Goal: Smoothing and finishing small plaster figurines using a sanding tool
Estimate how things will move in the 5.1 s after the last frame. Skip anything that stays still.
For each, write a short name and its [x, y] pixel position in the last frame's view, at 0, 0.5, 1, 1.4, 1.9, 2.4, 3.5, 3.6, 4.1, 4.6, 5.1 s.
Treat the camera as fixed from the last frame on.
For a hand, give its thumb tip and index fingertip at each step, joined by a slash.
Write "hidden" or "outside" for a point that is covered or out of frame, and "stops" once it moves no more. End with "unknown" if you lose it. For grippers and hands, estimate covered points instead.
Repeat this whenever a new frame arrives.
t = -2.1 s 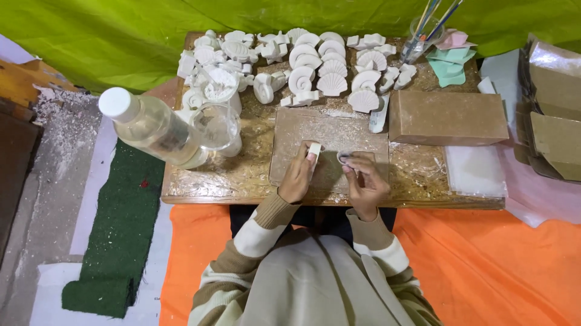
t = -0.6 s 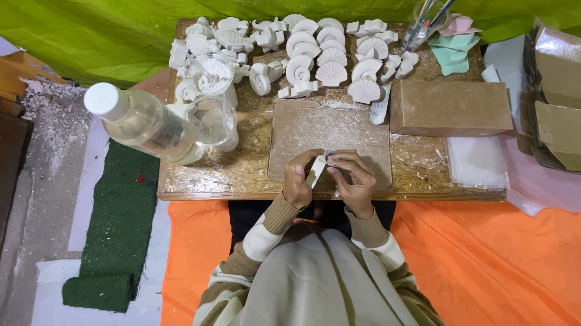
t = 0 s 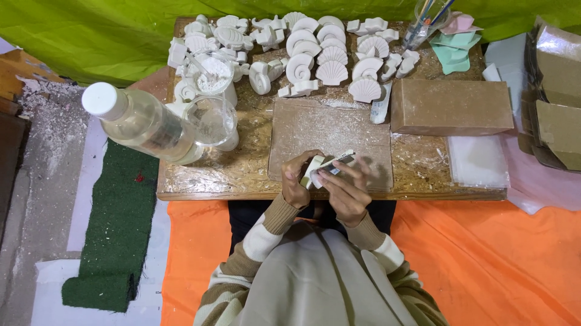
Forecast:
folded sandpaper strip: [334, 166] [331, 167] [334, 168] [337, 162] [332, 169] [339, 164] [333, 167] [338, 161] [335, 165] [349, 153] [349, 153]
left hand: [286, 170]/[327, 154] [287, 166]/[328, 157] [304, 167]/[329, 155] [292, 170]/[327, 159] [288, 170]/[327, 158] [292, 171]/[327, 160] [296, 167]/[328, 154] [294, 167]/[326, 155] [292, 168]/[326, 154] [294, 179]/[323, 148] [296, 180]/[320, 149]
right hand: [320, 177]/[316, 181] [320, 179]/[315, 183] [322, 181]/[317, 182] [329, 180]/[323, 177] [322, 190]/[316, 184] [333, 177]/[323, 173] [324, 184]/[316, 180] [329, 180]/[317, 175] [328, 184]/[317, 178] [325, 171]/[328, 154] [318, 174]/[314, 172]

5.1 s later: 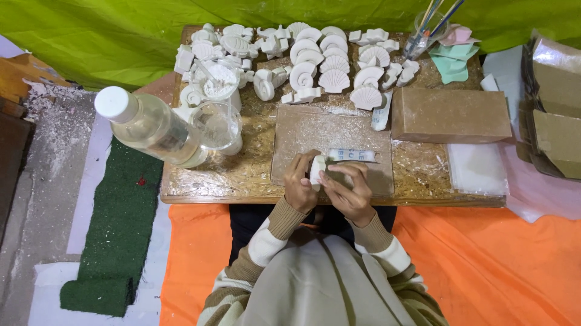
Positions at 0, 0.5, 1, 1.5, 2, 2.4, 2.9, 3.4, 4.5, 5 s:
folded sandpaper strip: [352, 156] [352, 156] [352, 156] [352, 156] [353, 160] [352, 158] [342, 169] [337, 170] [337, 175] [341, 172]
left hand: [301, 183]/[324, 153] [296, 169]/[312, 142] [300, 169]/[316, 140] [309, 172]/[319, 145] [297, 152]/[316, 142] [305, 160]/[323, 150] [312, 163]/[330, 154] [307, 166]/[327, 155] [310, 172]/[327, 156] [312, 173]/[328, 157]
right hand: [322, 177]/[318, 175] [328, 168]/[324, 163] [335, 167]/[326, 166] [317, 171]/[324, 172] [346, 166]/[342, 161] [348, 161]/[344, 160] [332, 173]/[327, 173] [332, 174]/[324, 177] [333, 179]/[325, 181] [336, 175]/[330, 177]

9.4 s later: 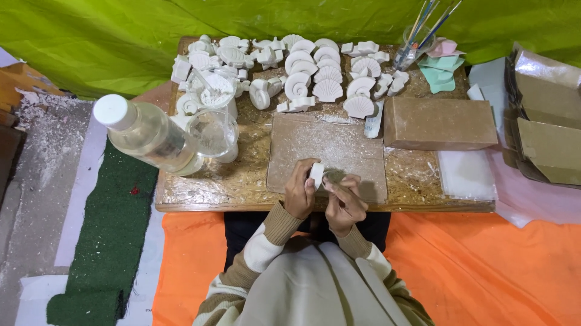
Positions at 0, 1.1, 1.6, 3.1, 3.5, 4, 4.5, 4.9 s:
right hand: [329, 181]/[325, 182] [333, 172]/[329, 174] [333, 171]/[332, 172] [336, 173]/[330, 174] [336, 178]/[324, 184] [333, 183]/[323, 190] [333, 185]/[322, 192] [336, 178]/[326, 183]

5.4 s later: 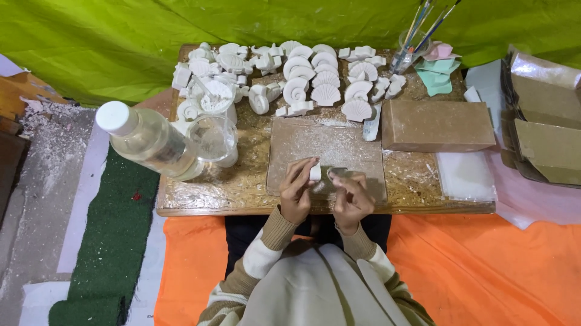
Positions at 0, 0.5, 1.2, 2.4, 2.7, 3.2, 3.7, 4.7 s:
folded sandpaper strip: [335, 173] [355, 163] [355, 163] [355, 163] [355, 163] [355, 163] [355, 163] [322, 174]
left hand: [315, 176]/[315, 159] [320, 176]/[298, 149] [324, 181]/[294, 147] [326, 187]/[296, 154] [327, 185]/[293, 152] [327, 184]/[297, 150] [323, 187]/[304, 149] [302, 182]/[314, 150]
right hand: [338, 186]/[334, 177] [323, 175]/[329, 165] [323, 176]/[326, 175] [326, 176]/[328, 177] [337, 170]/[329, 178] [328, 171]/[325, 176] [341, 168]/[338, 166] [324, 180]/[323, 181]

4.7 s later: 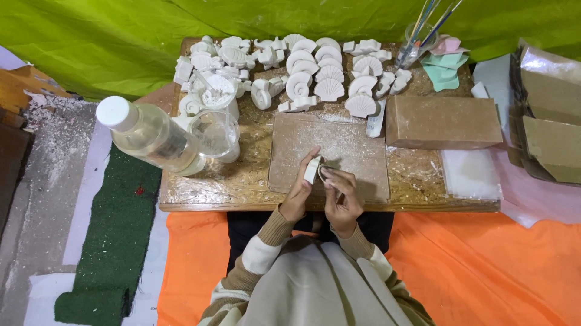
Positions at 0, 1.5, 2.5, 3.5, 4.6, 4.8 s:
left hand: [303, 180]/[316, 147] [310, 189]/[321, 155] [313, 191]/[322, 155] [310, 188]/[319, 154] [304, 184]/[312, 153] [305, 180]/[315, 155]

